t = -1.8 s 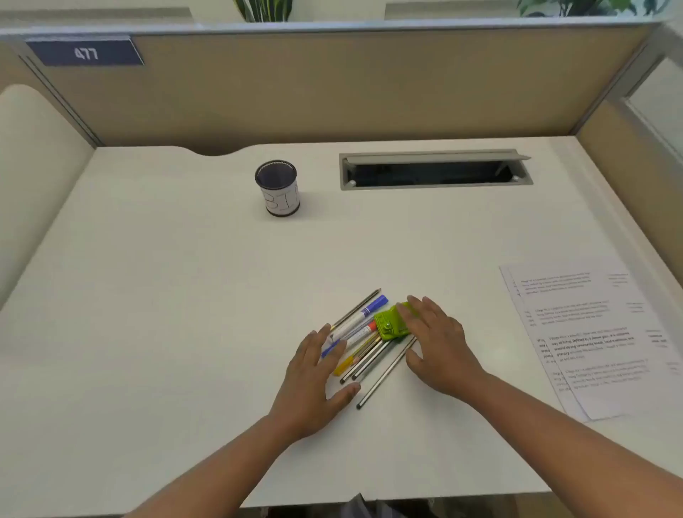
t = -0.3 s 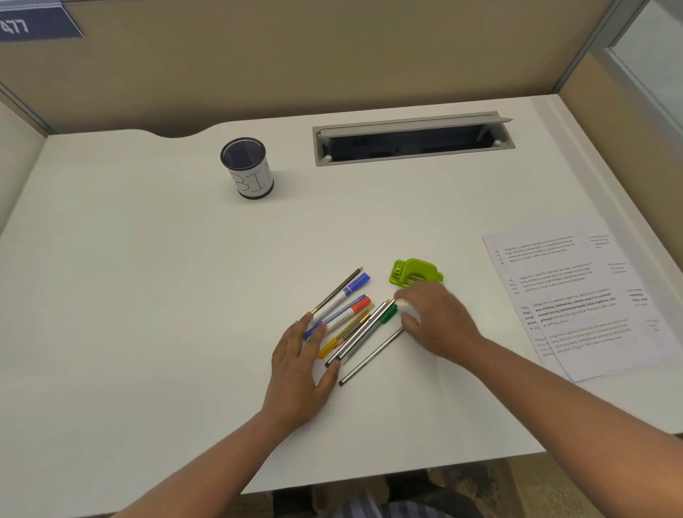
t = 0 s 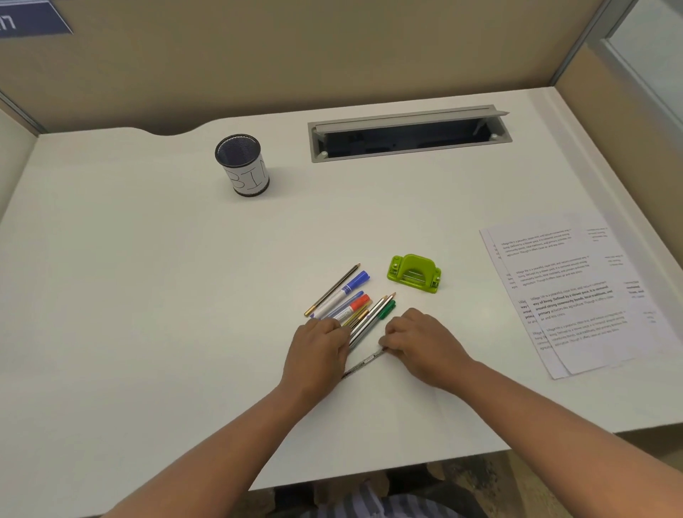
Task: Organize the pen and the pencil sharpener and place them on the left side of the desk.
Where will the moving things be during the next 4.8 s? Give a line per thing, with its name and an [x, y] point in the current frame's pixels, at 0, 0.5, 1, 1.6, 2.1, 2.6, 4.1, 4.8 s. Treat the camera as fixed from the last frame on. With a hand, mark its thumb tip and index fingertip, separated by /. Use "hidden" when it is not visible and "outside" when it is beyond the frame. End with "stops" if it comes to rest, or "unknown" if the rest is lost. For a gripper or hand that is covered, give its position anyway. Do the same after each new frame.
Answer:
bunch of pens and pencils: [350, 318] [352, 313] [359, 319] [360, 324] [362, 326] [362, 329] [300, 346] [275, 359]
left hand: [339, 342]/[342, 347] [337, 335]/[343, 341] [351, 338]/[354, 341] [356, 339]/[358, 335] [368, 336]/[363, 334] [374, 335]/[366, 337] [255, 312]/[293, 338] [264, 318]/[269, 342]
right hand: [388, 346]/[380, 343] [427, 340]/[424, 341] [393, 349]/[398, 337] [384, 336]/[392, 333] [396, 346]/[402, 350] [384, 348]/[399, 350] [336, 330]/[335, 331] [343, 337]/[340, 332]

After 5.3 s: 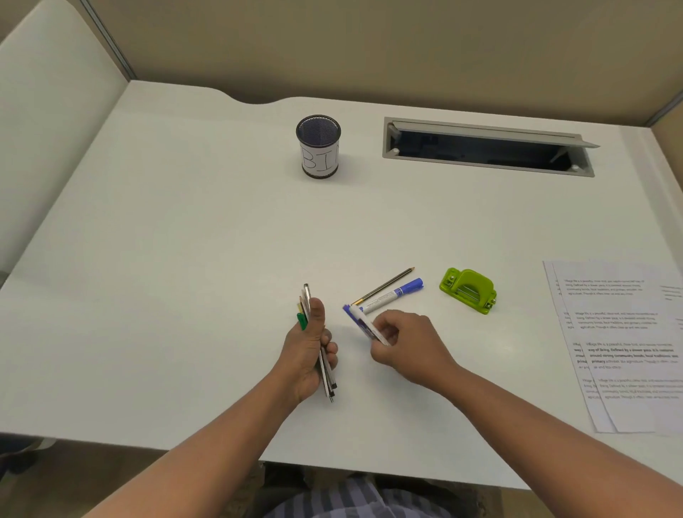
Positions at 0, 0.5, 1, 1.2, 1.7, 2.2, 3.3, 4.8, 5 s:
bunch of pens and pencils: [319, 342] [328, 336] [314, 339] [313, 339] [331, 340] [307, 339] [151, 275] [136, 283] [136, 283]
left hand: [318, 295]/[326, 328] [342, 300]/[348, 316] [331, 310]/[317, 322] [331, 312]/[315, 323] [303, 297]/[349, 311] [314, 321]/[319, 318] [149, 288]/[130, 252] [181, 286]/[172, 256] [232, 285]/[230, 261]
right hand: [371, 346]/[370, 338] [344, 323]/[339, 325] [385, 309]/[377, 301] [385, 318]/[380, 314] [329, 335]/[328, 330] [318, 340]/[306, 333] [156, 276]/[143, 246] [203, 286]/[197, 250] [258, 286]/[254, 256]

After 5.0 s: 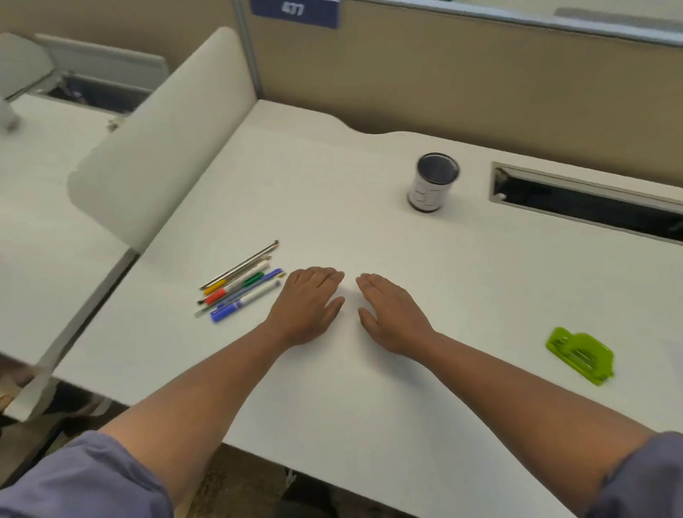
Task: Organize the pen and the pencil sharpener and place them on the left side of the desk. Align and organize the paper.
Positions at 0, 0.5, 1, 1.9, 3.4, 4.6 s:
green hole punch: [581, 355] [581, 355] [596, 358] [532, 236] [527, 233] [527, 233]
stack of printed paper sheets: outside outside outside outside outside [477, 372]
left hand: [343, 303]/[342, 279] [518, 345]/[520, 315] [568, 358]/[585, 326] [514, 244]/[521, 217] outside [460, 395]/[466, 350]
right hand: [369, 310]/[367, 279] [561, 370]/[561, 336] [599, 386]/[614, 355] [540, 250]/[548, 228] outside [542, 389]/[567, 385]

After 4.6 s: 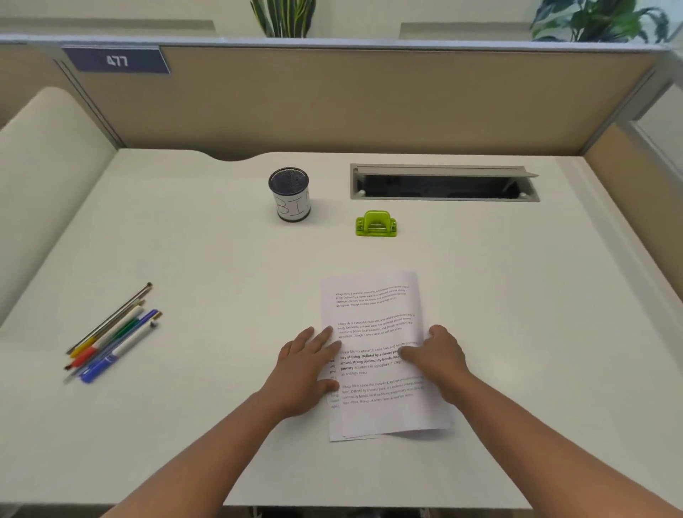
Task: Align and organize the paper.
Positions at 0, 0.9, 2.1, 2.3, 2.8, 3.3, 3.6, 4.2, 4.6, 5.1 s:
stack of printed paper sheets: [380, 352] [368, 358] [372, 306] [378, 267] [377, 286] [377, 287] [379, 286] [373, 293] [340, 266] [370, 292]
left hand: [337, 379]/[338, 337] [337, 354]/[319, 325] [333, 295]/[306, 281] [328, 270]/[334, 260] [332, 281]/[335, 263] [330, 290]/[338, 274] [330, 299]/[341, 277] [330, 299]/[334, 291] [322, 298]/[316, 282] [298, 275]/[253, 244]
right hand: [400, 350]/[423, 341] [396, 362]/[413, 350] [416, 320]/[407, 303] [423, 301]/[416, 281] [414, 302]/[410, 282] [411, 311]/[400, 290] [415, 319]/[397, 298] [411, 329]/[399, 307] [387, 334]/[391, 310] [426, 316]/[423, 295]

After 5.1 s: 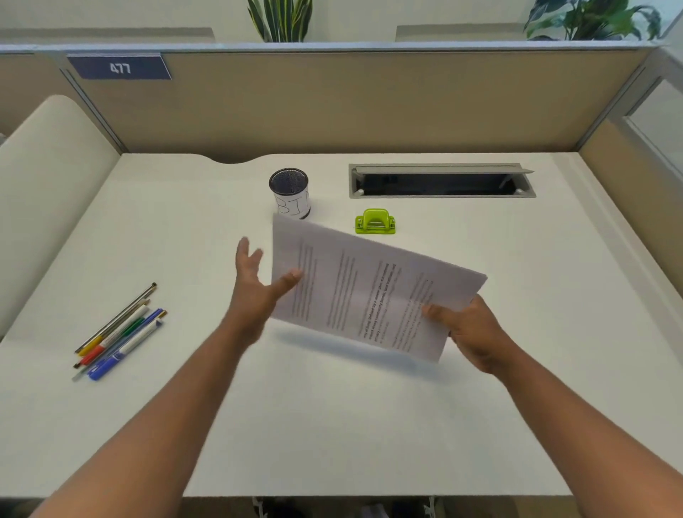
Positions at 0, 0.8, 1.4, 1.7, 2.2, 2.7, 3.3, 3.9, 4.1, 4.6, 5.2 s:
stack of printed paper sheets: [370, 289] [375, 284] [372, 291] [373, 295] [377, 302] [358, 269] [370, 272] [370, 279] [366, 275] [369, 283] [368, 283]
left hand: [300, 271]/[255, 242] [312, 298]/[312, 279] [306, 299]/[312, 286] [307, 301]/[313, 287] [313, 298]/[317, 290] [312, 306]/[311, 292] [329, 314]/[324, 302] [334, 274]/[320, 247] [330, 277]/[334, 263] [331, 287]/[339, 272] [331, 289]/[335, 278]
right hand: [424, 308]/[422, 288] [425, 315]/[427, 301] [427, 317]/[424, 304] [426, 319]/[422, 307] [437, 318]/[428, 302] [414, 312]/[414, 306] [393, 302]/[392, 282] [409, 291]/[395, 281] [408, 292]/[394, 284] [404, 303]/[386, 296] [401, 307]/[389, 292]

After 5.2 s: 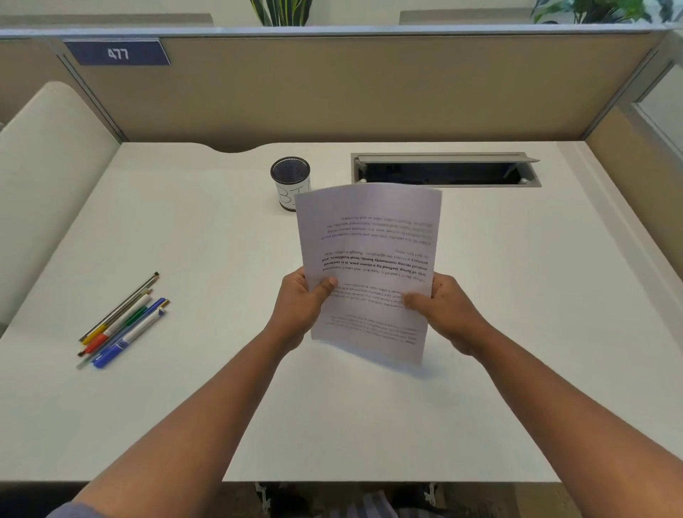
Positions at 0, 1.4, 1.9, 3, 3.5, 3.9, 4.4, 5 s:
stack of printed paper sheets: [370, 272] [368, 272] [366, 274] [353, 261] [376, 250] [376, 257] stops
left hand: [333, 278]/[337, 267] [301, 271]/[301, 255] [305, 287]/[310, 280] [303, 295]/[303, 281] [336, 305]/[330, 287] [332, 263]/[281, 228] [331, 265]/[342, 254] [331, 265]/[339, 253]
right hand: [404, 296]/[392, 280] [432, 285]/[424, 271] [424, 296]/[416, 291] [440, 278]/[447, 268] [401, 276]/[401, 257] [416, 265]/[403, 253] [411, 278]/[398, 265] [408, 276]/[396, 262]

